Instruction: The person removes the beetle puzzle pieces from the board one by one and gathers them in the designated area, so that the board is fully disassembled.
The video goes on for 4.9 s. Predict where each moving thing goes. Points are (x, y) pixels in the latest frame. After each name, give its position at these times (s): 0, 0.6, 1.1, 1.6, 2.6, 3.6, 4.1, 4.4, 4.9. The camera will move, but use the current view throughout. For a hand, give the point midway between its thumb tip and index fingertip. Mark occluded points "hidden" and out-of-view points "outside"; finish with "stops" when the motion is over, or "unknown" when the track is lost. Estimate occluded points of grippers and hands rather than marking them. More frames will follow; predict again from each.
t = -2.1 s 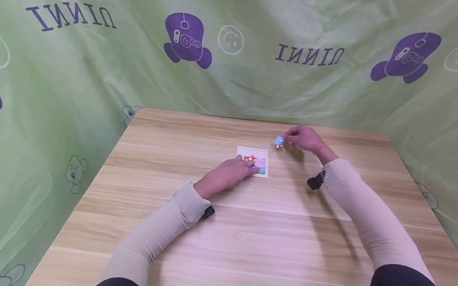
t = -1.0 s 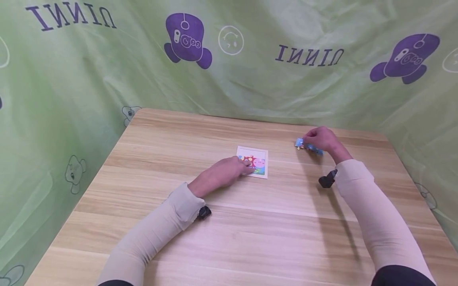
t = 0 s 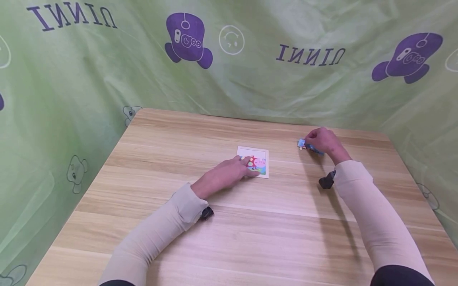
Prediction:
right hand: (307, 140) (308, 141) (302, 140) (277, 152) (262, 161) stops

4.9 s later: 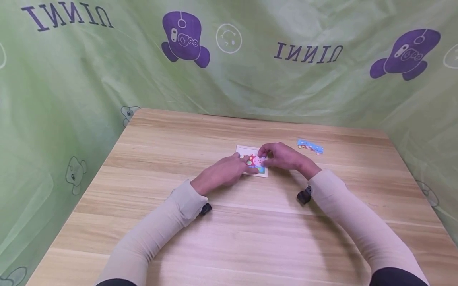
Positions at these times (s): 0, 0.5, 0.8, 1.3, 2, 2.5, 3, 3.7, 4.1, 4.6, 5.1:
pink puzzle piece: (260, 161) (259, 161) (259, 161) (259, 161) (260, 160) (260, 160) (260, 160) (260, 161) (260, 160) (268, 158) (283, 156)
right hand: (261, 161) (261, 161) (261, 161) (261, 161) (260, 160) (261, 158) (261, 157) (259, 160) (260, 158) (271, 157) (287, 153)

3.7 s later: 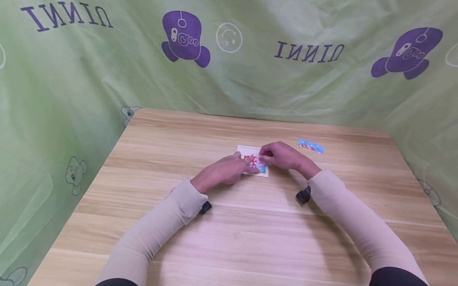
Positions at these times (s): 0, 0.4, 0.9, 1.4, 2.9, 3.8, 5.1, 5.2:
pink puzzle piece: (261, 160) (260, 159) (269, 158) (284, 156) (317, 153) (317, 155) hidden hidden
right hand: (260, 160) (261, 158) (272, 156) (288, 153) (323, 152) (323, 152) (272, 155) (268, 154)

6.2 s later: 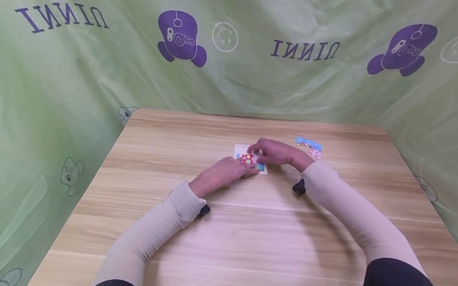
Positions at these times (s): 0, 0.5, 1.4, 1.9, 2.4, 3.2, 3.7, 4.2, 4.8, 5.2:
red spotted puzzle piece: (249, 159) (249, 159) (249, 159) (249, 158) (251, 158) (251, 156) (269, 153) (289, 152) (302, 149) (307, 151)
right hand: (253, 157) (253, 157) (253, 157) (254, 157) (254, 157) (254, 152) (270, 148) (290, 147) (303, 144) (308, 146)

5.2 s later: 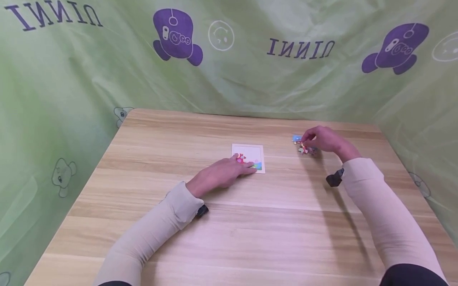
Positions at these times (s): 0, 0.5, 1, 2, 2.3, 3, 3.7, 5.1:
left hand: (245, 170) (250, 173) (249, 173) (253, 177) (253, 177) (255, 179) stops
right hand: (304, 144) (305, 145) (307, 145) (305, 146) (305, 145) (289, 142) (258, 149) (242, 155)

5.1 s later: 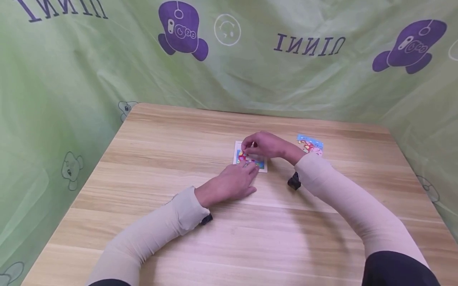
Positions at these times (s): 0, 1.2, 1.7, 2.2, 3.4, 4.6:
blue and red edge puzzle piece: (243, 154) (278, 143) (293, 143) (299, 144) stops
right hand: (245, 153) (283, 141) (300, 141) (304, 143) (300, 144) (262, 161)

